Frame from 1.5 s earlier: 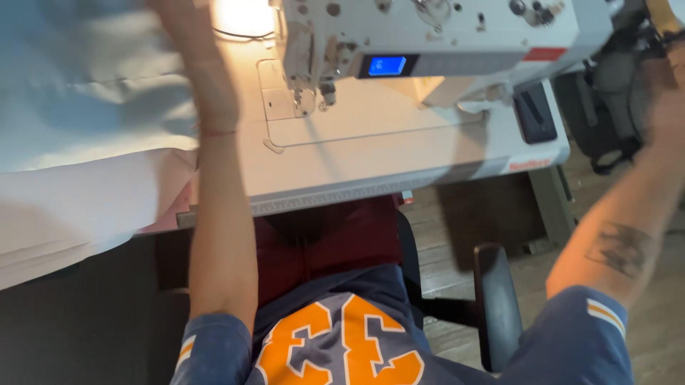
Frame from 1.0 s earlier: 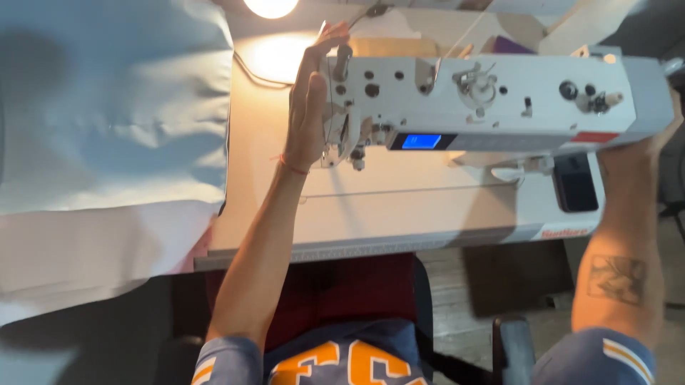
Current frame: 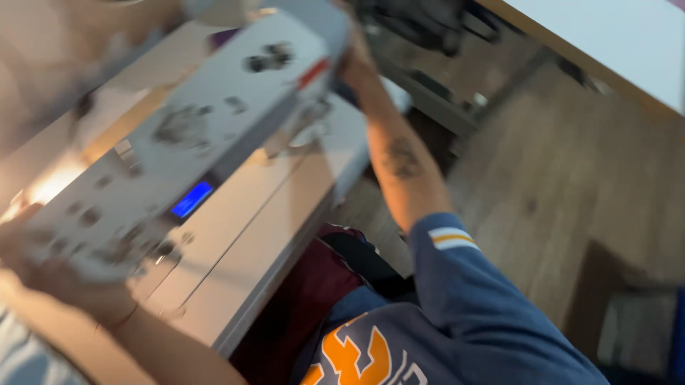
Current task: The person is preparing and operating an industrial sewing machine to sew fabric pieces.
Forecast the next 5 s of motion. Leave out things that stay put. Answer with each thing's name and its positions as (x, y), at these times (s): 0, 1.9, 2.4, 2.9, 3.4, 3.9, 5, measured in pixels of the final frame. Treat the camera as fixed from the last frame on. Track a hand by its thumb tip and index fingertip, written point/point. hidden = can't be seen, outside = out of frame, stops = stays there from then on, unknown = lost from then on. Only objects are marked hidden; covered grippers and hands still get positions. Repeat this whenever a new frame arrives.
left hand: (151, 213)/(170, 168) (80, 312)/(85, 265) (74, 243)/(58, 203) (76, 245)/(45, 201) (109, 293)/(89, 280) (119, 290)/(122, 284) (149, 296)/(144, 299)
right hand: (342, 9)/(316, 12) (338, 11)/(316, 12) (360, 12)/(338, 11) (355, 36)/(355, 20) (403, 139)/(391, 153) (183, 299)/(175, 276) (167, 296)/(155, 286)

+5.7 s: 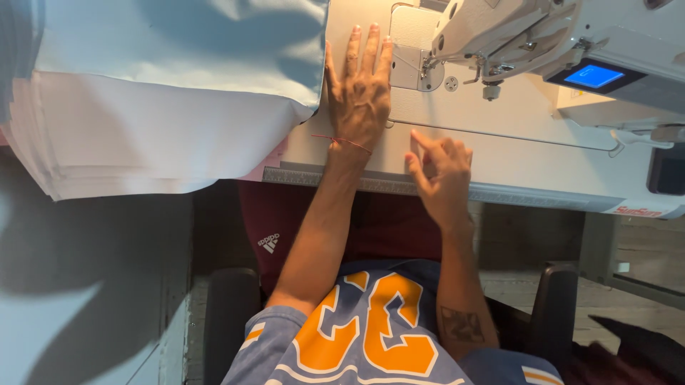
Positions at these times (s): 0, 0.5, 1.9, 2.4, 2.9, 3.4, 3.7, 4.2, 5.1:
metal slide plate: (405, 67) (405, 67) (409, 57) (396, 63) (393, 57) (391, 52) (388, 49) (381, 49) (387, 37)
left hand: (375, 72)/(386, 40) (394, 22)/outside (321, 73)/(334, 83) (306, 99)/(318, 107) (323, 115)/(333, 121) (332, 111)/(340, 117) (335, 107)/(343, 112) (342, 110)/(349, 114) (339, 126)/(345, 125)
right hand: (407, 157)/(412, 134) (410, 156)/(413, 145) (358, 104)/(399, 66) (356, 99)/(384, 65) (346, 96)/(371, 55) (346, 93)/(370, 49) (341, 93)/(367, 48) (333, 95)/(360, 51) (338, 85)/(367, 44)

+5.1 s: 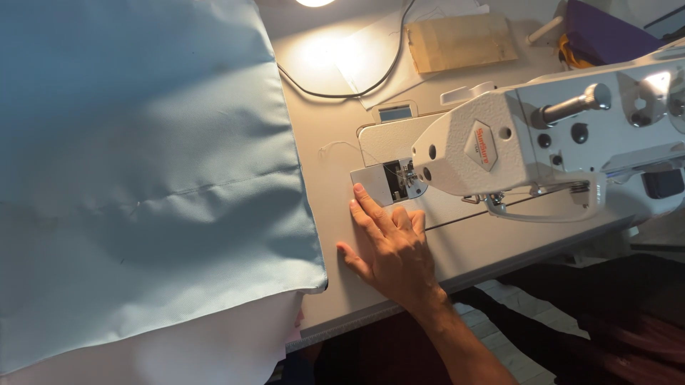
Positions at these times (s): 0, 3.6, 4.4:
metal slide plate: (370, 185) (404, 245) (404, 245)
left hand: (333, 238)/(337, 231) (407, 314)/(407, 297) (442, 151)/(417, 121)

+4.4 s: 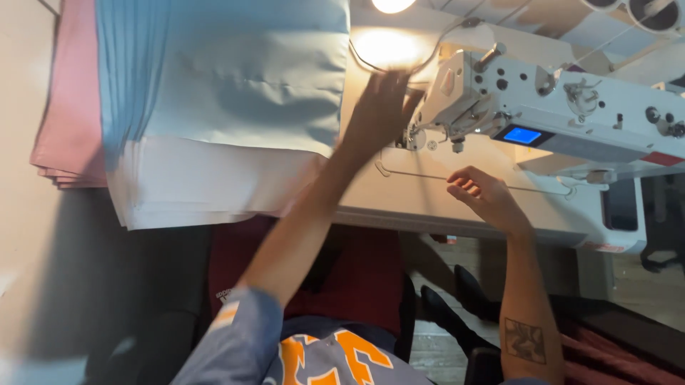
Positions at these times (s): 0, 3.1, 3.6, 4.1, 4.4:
left hand: (420, 96)/(408, 69) (430, 48)/(454, 37) (427, 51)/(451, 39) (424, 56)/(442, 33) (434, 75)/(444, 52)

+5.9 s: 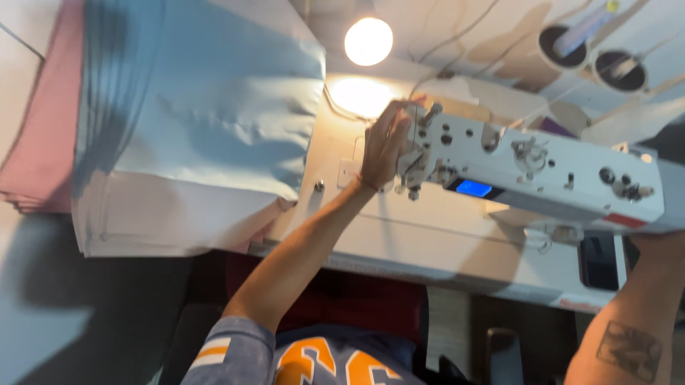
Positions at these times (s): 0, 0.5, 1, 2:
left hand: (406, 114)/(420, 105) (404, 111)/(420, 99) (400, 114)/(415, 99) (381, 182)/(367, 182)

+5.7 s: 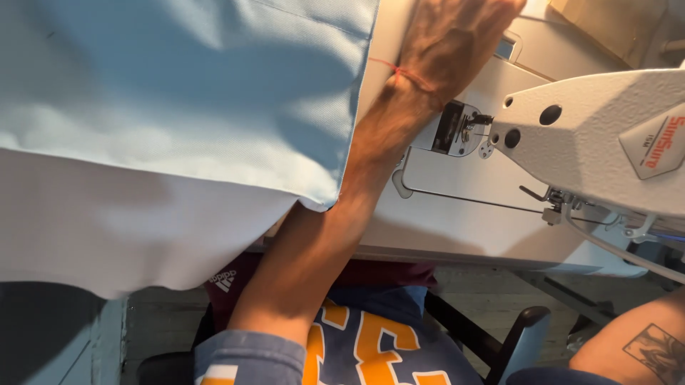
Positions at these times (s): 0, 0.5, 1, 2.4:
metal bobbin case: hidden hidden (406, 230) outside
left hand: (504, 16)/(492, 12) (496, 125)/(516, 82) (400, 212)/(396, 193) outside

